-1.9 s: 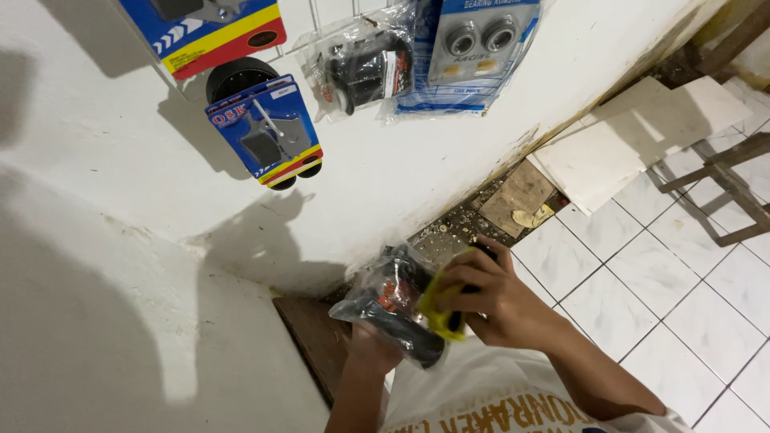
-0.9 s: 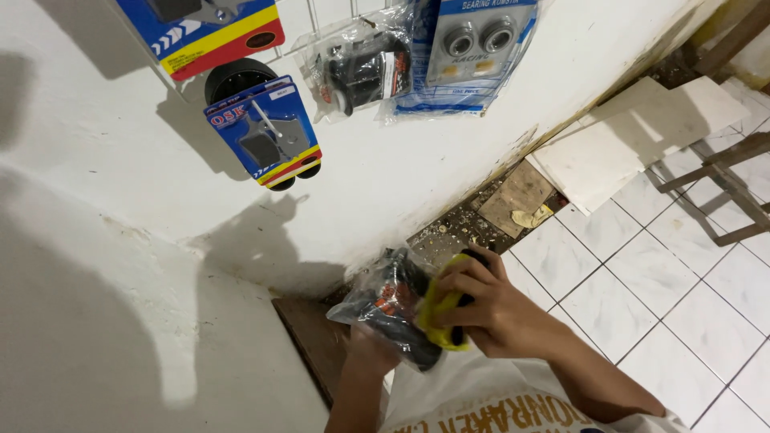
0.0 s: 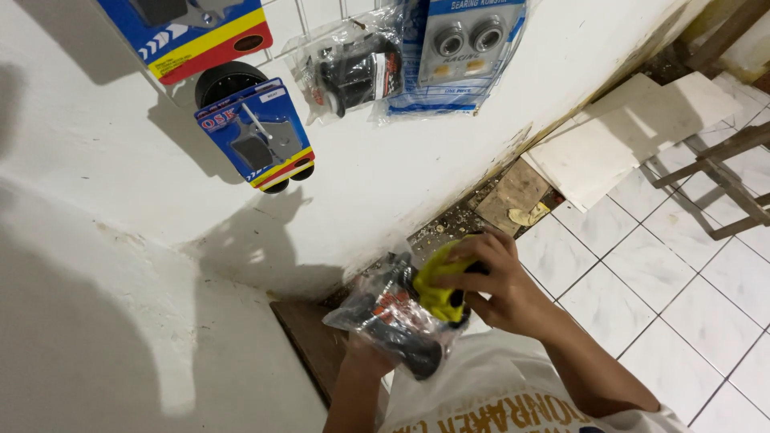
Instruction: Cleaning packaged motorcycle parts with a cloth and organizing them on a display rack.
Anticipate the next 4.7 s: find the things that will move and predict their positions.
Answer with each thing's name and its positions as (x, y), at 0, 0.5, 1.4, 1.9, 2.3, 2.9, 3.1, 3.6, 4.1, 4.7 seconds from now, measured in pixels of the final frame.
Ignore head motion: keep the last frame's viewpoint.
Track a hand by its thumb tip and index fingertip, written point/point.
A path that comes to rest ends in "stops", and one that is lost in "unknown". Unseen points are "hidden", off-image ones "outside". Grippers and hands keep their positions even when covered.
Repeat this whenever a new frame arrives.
yellow and black cloth: (443, 286) (451, 294) (441, 289) (440, 282) (462, 323) (437, 337) (420, 333) (419, 339) (440, 298) (444, 296)
black handlebar grips in clear bag: (392, 315) (390, 311) (399, 315) (408, 316) (389, 304) (385, 306) (388, 304) (381, 296) (388, 295) (397, 286)
left hand: (350, 298)/(397, 284) (356, 297)/(397, 283) (360, 290)/(402, 284) (379, 295)/(411, 299) (352, 307)/(397, 290) (361, 290)/(397, 288) (381, 296)/(406, 293) (355, 283)/(405, 282) (356, 290)/(393, 283) (382, 298)/(394, 293)
right hand: (461, 297)/(439, 286) (475, 299)/(448, 288) (468, 302)/(442, 282) (463, 295)/(443, 270) (477, 328)/(452, 321) (459, 346)/(431, 339) (446, 343)/(417, 328) (442, 352)/(413, 333) (435, 304)/(435, 253) (446, 288)/(442, 266)

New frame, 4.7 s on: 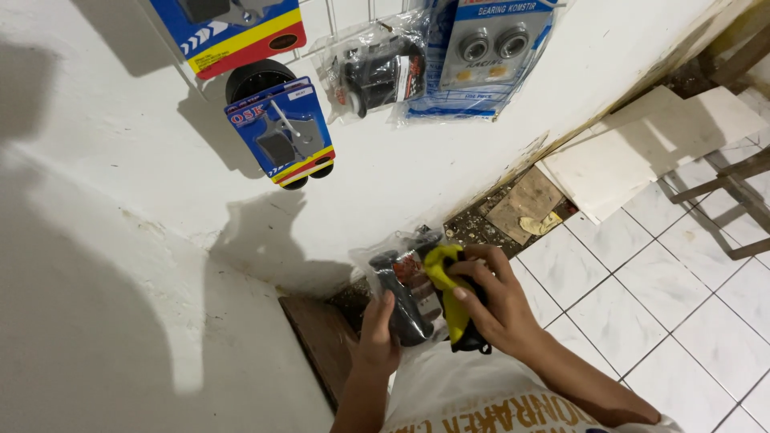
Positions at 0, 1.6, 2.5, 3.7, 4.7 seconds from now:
yellow and black cloth: (455, 298) (465, 274) (497, 205) (531, 106) (539, 103)
black handlebar grips in clear bag: (407, 286) (416, 289) (445, 250) (387, 82) (387, 78)
left hand: (391, 298)/(403, 294) (392, 301)/(408, 291) (433, 256)/(417, 237) (361, 51)/(364, 58) (357, 34)/(355, 48)
right hand: (457, 290)/(453, 268) (473, 262)/(482, 223) (483, 211)/(480, 213) (522, 75)/(542, 38) (528, 88)/(551, 62)

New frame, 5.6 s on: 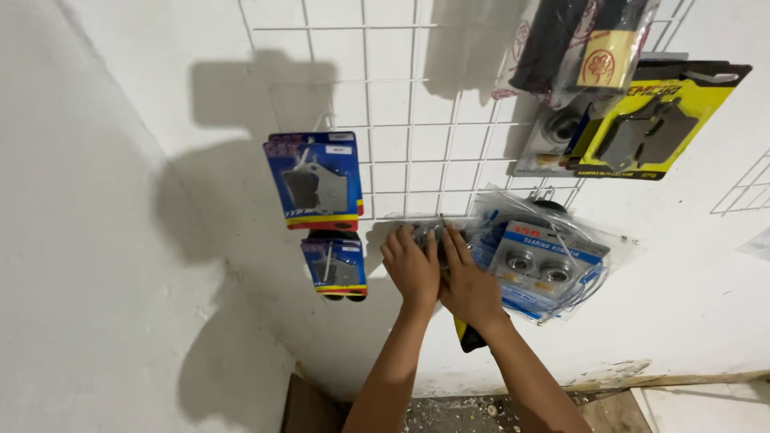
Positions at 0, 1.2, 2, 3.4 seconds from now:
yellow and black cloth: (469, 333) (387, 341) (395, 351) (385, 345)
black drive belt in yellow sleeve: (332, 237) (332, 237) (332, 237) (334, 288)
blue OSK brake pad pack: (336, 268) (338, 281) (339, 298) (286, 355)
blue OSK brake pad pack: hidden (333, 241) (335, 270) (310, 337)
left hand: (433, 233)/(413, 229) (328, 305)/(321, 295) (336, 299)/(335, 285) (277, 344)/(276, 328)
right hand: (438, 281)/(446, 232) (364, 306)/(362, 292) (368, 323)/(364, 311) (362, 307)/(359, 290)

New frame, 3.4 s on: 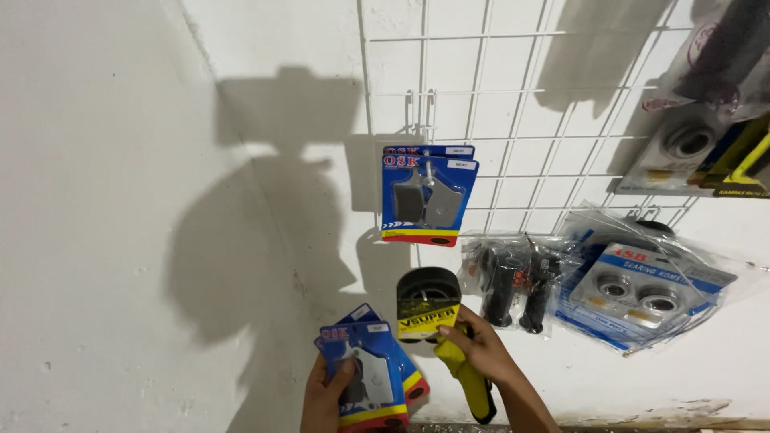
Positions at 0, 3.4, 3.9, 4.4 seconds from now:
yellow and black cloth: (467, 373) hidden hidden outside
black drive belt in yellow sleeve: (428, 310) hidden hidden outside
blue OSK brake pad pack: (363, 375) (370, 344) (415, 333) (419, 315)
blue OSK brake pad pack: (391, 358) (427, 269) stops
left hand: (351, 362)/(348, 343) (359, 343)/(355, 319) (403, 329)/(402, 316) (407, 314)/(406, 299)

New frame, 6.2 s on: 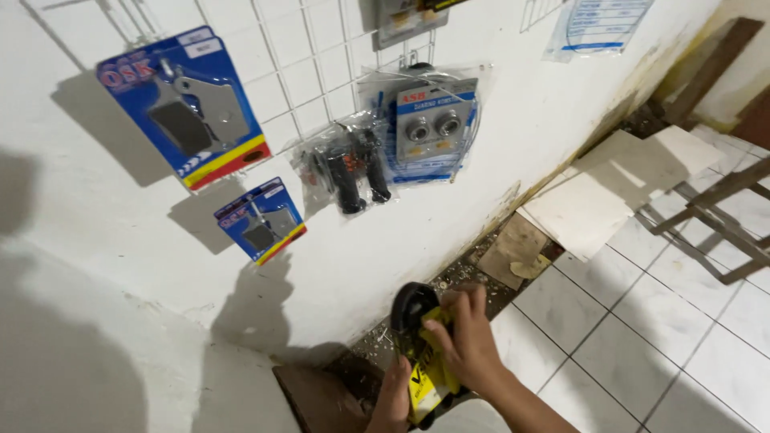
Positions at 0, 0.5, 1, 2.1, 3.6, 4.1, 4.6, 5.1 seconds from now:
yellow and black cloth: (440, 340) (428, 348) (430, 359) (410, 381) (422, 316) (416, 321) (487, 365) (419, 378)
black drive belt in yellow sleeve: (422, 355) (403, 349) (394, 344) (401, 351) (419, 357) (421, 359) (355, 335) (320, 333)
left hand: (398, 356)/(413, 343) (381, 351)/(411, 338) (368, 348)/(404, 332) (367, 359)/(406, 344) (429, 388)/(424, 352) (426, 386)/(420, 349) (368, 360)/(361, 343) (335, 360)/(329, 347)
right hand: (429, 319)/(445, 300) (421, 359)/(439, 331) (416, 384)/(424, 337) (408, 403)/(416, 367) (419, 323)/(438, 315) (407, 334)/(429, 318) (475, 389)/(477, 313) (393, 363)/(401, 362)

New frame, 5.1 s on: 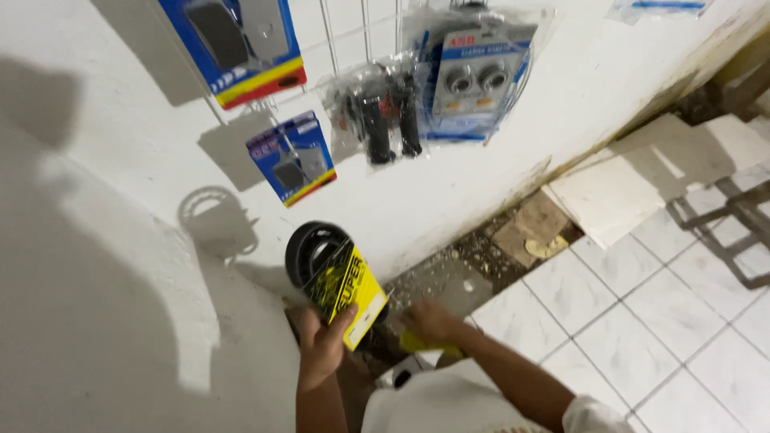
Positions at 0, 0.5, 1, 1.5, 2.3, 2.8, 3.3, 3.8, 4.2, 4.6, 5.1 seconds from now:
yellow and black cloth: (426, 343) (501, 303) (480, 309) (443, 304) (439, 298) (425, 304) (428, 316) (419, 329) (423, 326) (422, 329) (428, 316)
black drive belt in yellow sleeve: (338, 285) (343, 285) (393, 300) (431, 312) (411, 307) (428, 323) (425, 321) (427, 307) (428, 308) (429, 309) (431, 327)
left hand: (350, 313)/(345, 300) (355, 308)/(354, 296) (397, 329)/(394, 300) (445, 333)/(432, 296) (427, 326)/(415, 298) (397, 319)/(423, 311) (404, 327)/(422, 317) (401, 324)/(425, 317) (406, 323)/(426, 312) (400, 323)/(425, 312) (403, 321)/(432, 315)
right hand: (403, 325)/(410, 325) (513, 245)/(502, 263) (541, 259)/(490, 218) (508, 292)/(480, 235) (441, 304)/(447, 276) (435, 318)/(444, 287) (419, 335)/(436, 297) (421, 346)/(437, 321) (421, 350)/(435, 324) (427, 340)/(440, 316) (430, 325)/(448, 305)

